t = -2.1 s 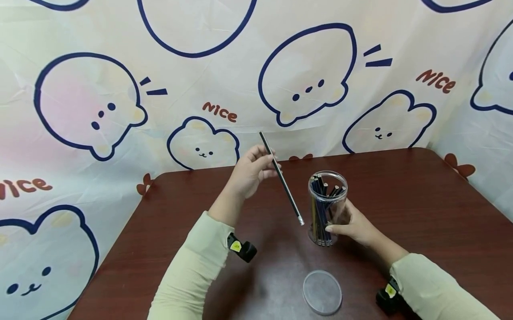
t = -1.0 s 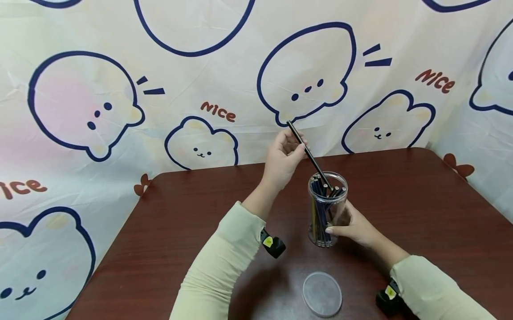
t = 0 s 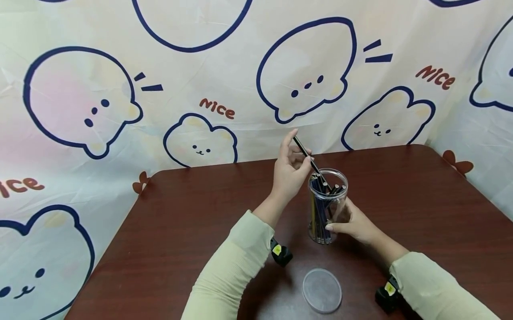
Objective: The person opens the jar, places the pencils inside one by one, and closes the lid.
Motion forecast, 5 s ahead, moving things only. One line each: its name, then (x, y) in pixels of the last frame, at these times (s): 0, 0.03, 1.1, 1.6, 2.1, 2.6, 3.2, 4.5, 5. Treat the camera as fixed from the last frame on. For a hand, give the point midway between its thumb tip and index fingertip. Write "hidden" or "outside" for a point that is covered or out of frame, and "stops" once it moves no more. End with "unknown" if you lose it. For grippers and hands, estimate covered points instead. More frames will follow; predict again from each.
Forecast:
round clear plastic lid: (322, 291) (322, 291) (322, 291) (322, 291) (322, 291) (322, 291) (323, 292) (310, 249) (310, 230)
left hand: (299, 143) (299, 144) (302, 172) (295, 184) (285, 211) (301, 257) (324, 293) (316, 254) (314, 234)

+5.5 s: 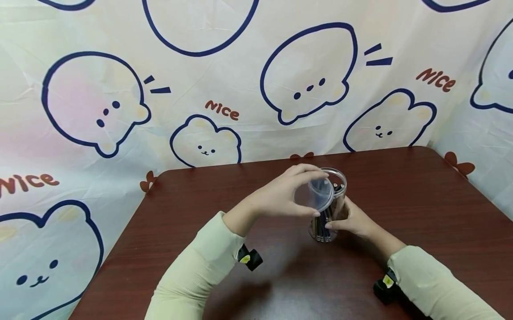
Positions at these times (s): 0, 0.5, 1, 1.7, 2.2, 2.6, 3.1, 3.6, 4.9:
round clear plastic lid: (315, 194) (324, 180) stops
left hand: (318, 196) (326, 182) (334, 181) (335, 183) (333, 186) (328, 181) (330, 179) (327, 181) (320, 179)

